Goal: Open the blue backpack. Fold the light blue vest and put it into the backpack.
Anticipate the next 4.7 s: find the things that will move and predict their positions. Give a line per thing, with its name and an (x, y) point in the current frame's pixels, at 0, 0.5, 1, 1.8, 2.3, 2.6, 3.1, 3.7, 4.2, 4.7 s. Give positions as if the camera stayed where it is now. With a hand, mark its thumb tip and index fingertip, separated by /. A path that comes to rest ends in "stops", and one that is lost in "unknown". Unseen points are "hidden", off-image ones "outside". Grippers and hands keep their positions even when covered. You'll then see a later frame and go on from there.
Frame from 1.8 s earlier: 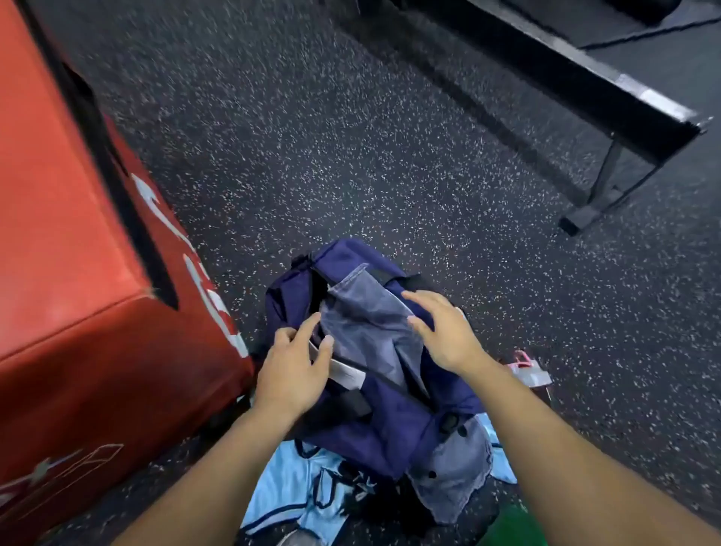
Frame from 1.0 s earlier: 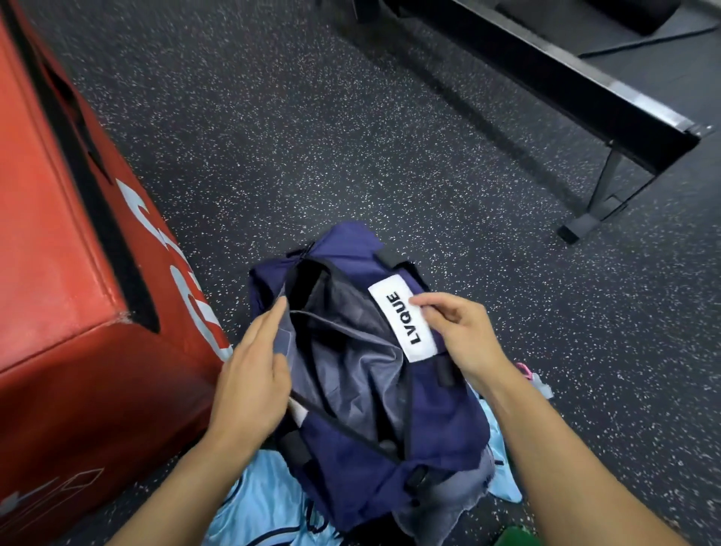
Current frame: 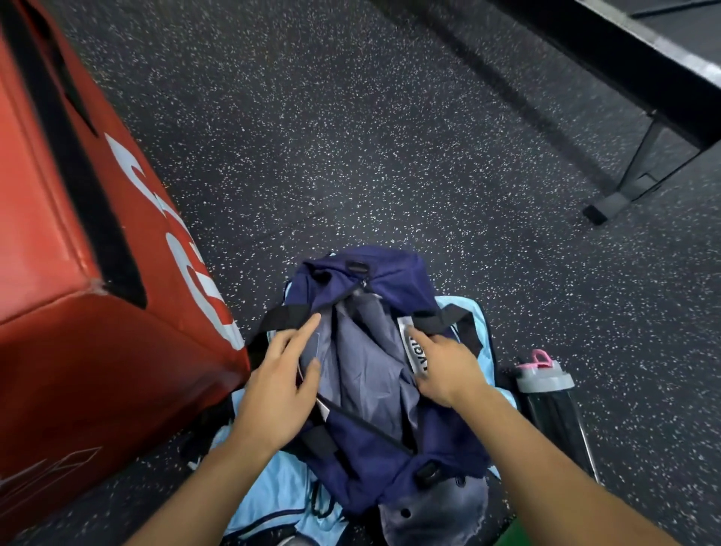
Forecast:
navy blue backpack: (370, 383) (392, 399) hidden hidden hidden hidden hidden hidden hidden hidden
left hand: (316, 361)/(319, 314) (306, 370)/(330, 300) unknown
right hand: (413, 375)/(408, 327) (491, 365)/(465, 318) unknown

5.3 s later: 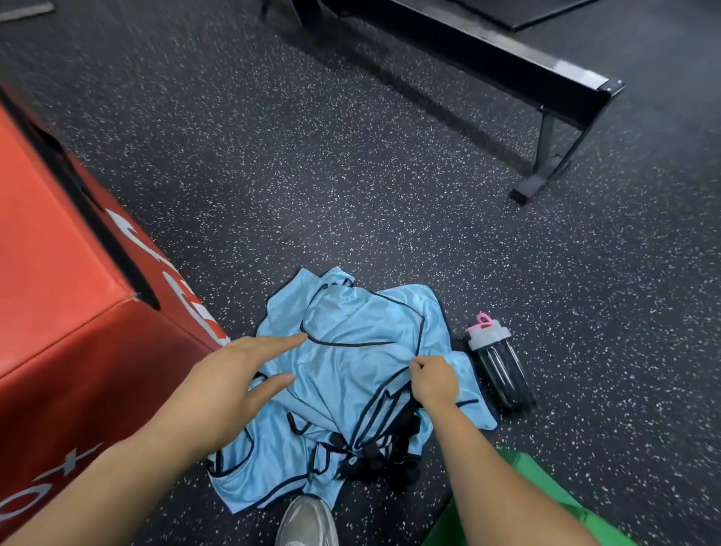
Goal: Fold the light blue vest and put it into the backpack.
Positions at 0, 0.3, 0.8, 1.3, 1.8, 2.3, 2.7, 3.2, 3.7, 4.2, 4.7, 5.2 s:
light blue vest with black trim: (358, 360) (358, 370) hidden hidden hidden hidden hidden hidden hidden hidden outside outside
left hand: (293, 376)/(305, 332) (300, 373)/(314, 325) (467, 163)/(515, 9) unknown
right hand: (417, 365)/(411, 381) (407, 337)/(412, 336) unknown

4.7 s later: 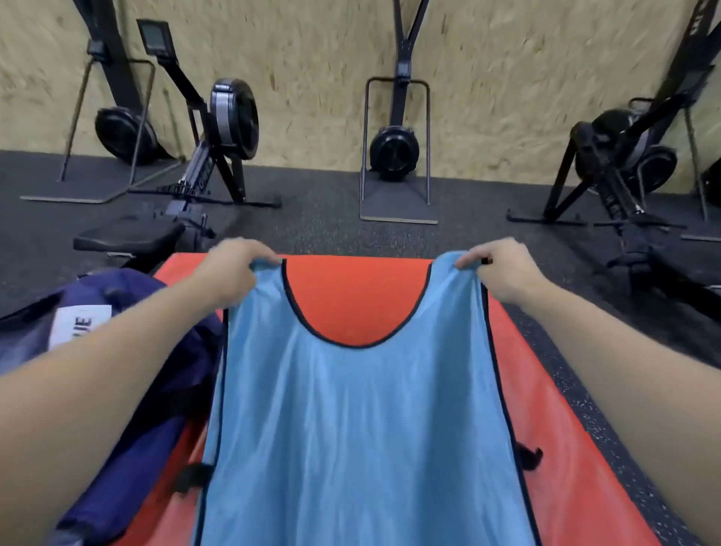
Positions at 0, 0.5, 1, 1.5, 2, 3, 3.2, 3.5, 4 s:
light blue vest with black trim: (363, 450) (353, 430) (348, 399) (368, 402) (359, 401) (359, 422) (360, 435) (356, 454) (356, 469)
left hand: (234, 272)/(275, 259) (283, 345)/(274, 333) (314, 342)/(308, 319) (310, 354)/(306, 327) (311, 355)/(308, 327) (323, 474)/(324, 431) (280, 512)/(287, 459) outside/(250, 525) outside
right hand: (495, 269)/(458, 264) (433, 344)/(436, 328) (376, 326)/(380, 306) (429, 340)/(437, 322) (402, 357)/(411, 335) (373, 472)/(373, 429) (430, 498)/(422, 442) outside/(468, 494) outside

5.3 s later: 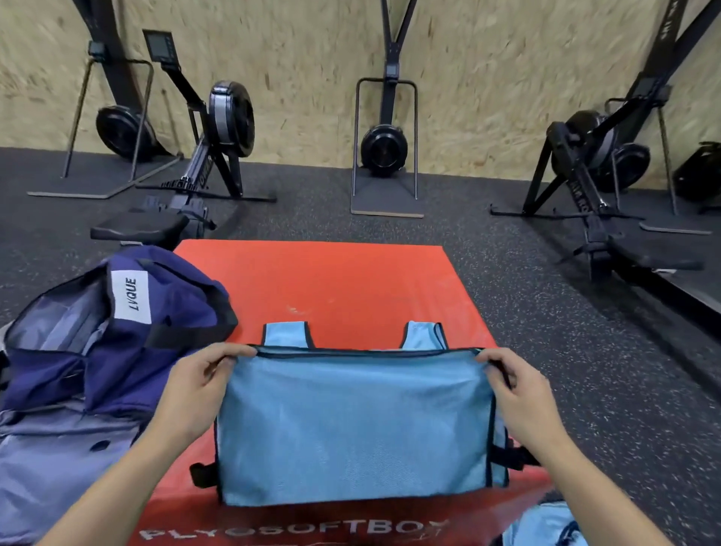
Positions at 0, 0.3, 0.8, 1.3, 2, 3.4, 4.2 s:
light blue vest with black trim: (358, 422) (357, 384) (357, 389) (356, 390) (352, 381) (386, 401) (355, 362)
left hand: (229, 362)/(257, 357) (258, 321)/(279, 316) (275, 336)/(283, 323) (293, 354)/(283, 337) (327, 386)/(321, 363) (293, 420)/(289, 412) (325, 338)/(316, 321)
right hand: (489, 370)/(474, 363) (459, 323)/(438, 323) (435, 333)/(428, 319) (410, 339)/(416, 321) (365, 388)/(367, 359) (461, 393)/(471, 366) (416, 404)/(412, 366)

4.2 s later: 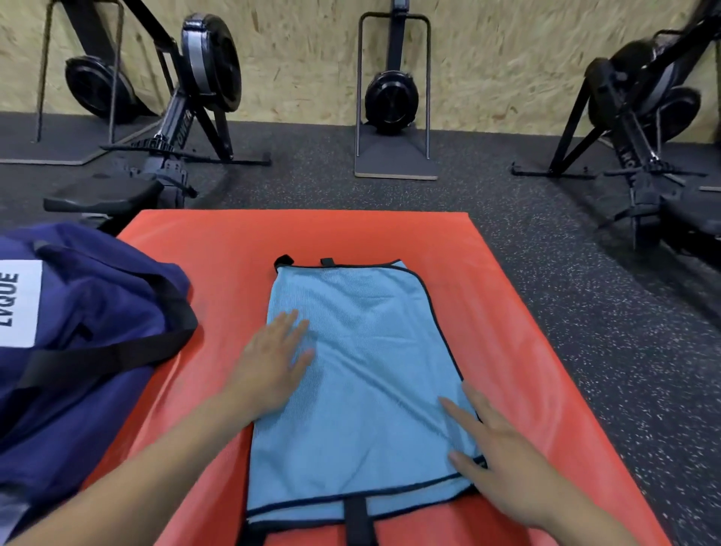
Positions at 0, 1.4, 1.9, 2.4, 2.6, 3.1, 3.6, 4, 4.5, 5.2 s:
light blue vest with black trim: (358, 383) (348, 426) (361, 483) outside (373, 506) (358, 482) (357, 478) (368, 479) (370, 486) (356, 475)
left hand: (315, 350)/(304, 320) outside outside outside/(155, 536) (152, 412)/(232, 410) (292, 470)/(305, 437) (301, 477)/(291, 409) (336, 494)/(334, 439) (323, 509)/(317, 437) (279, 469)/(286, 400)
right hand: (447, 448)/(440, 390) outside/(467, 527) outside outside (503, 429)/(490, 401) (415, 426)/(398, 399) (412, 446)/(415, 389) (359, 493)/(352, 430) (358, 514)/(350, 449) (371, 431)/(352, 408)

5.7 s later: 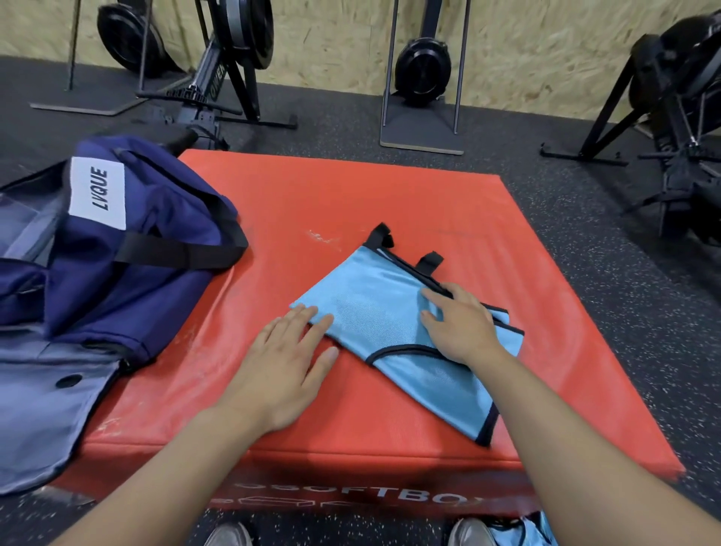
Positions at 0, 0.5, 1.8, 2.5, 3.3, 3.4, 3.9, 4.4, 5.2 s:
light blue vest with black trim: (403, 332) (425, 341) (412, 347) (427, 375) (428, 370) (425, 367) (422, 367) (409, 367) (413, 369)
left hand: (330, 349)/(328, 316) (380, 366)/(388, 351) (345, 444)/(362, 422) (381, 342)/(374, 320) (329, 363)/(337, 321) (322, 365)/(326, 328) (297, 372)/(303, 339) (344, 344)/(357, 301) (338, 380)/(352, 359)
right hand: (424, 309)/(422, 288) (463, 324)/(468, 302) (502, 420)/(486, 425) (478, 352)/(466, 326) (388, 344)/(401, 303) (383, 337)/(394, 298) (327, 345)/(344, 301) (415, 379)/(427, 351) (469, 411)/(444, 379)

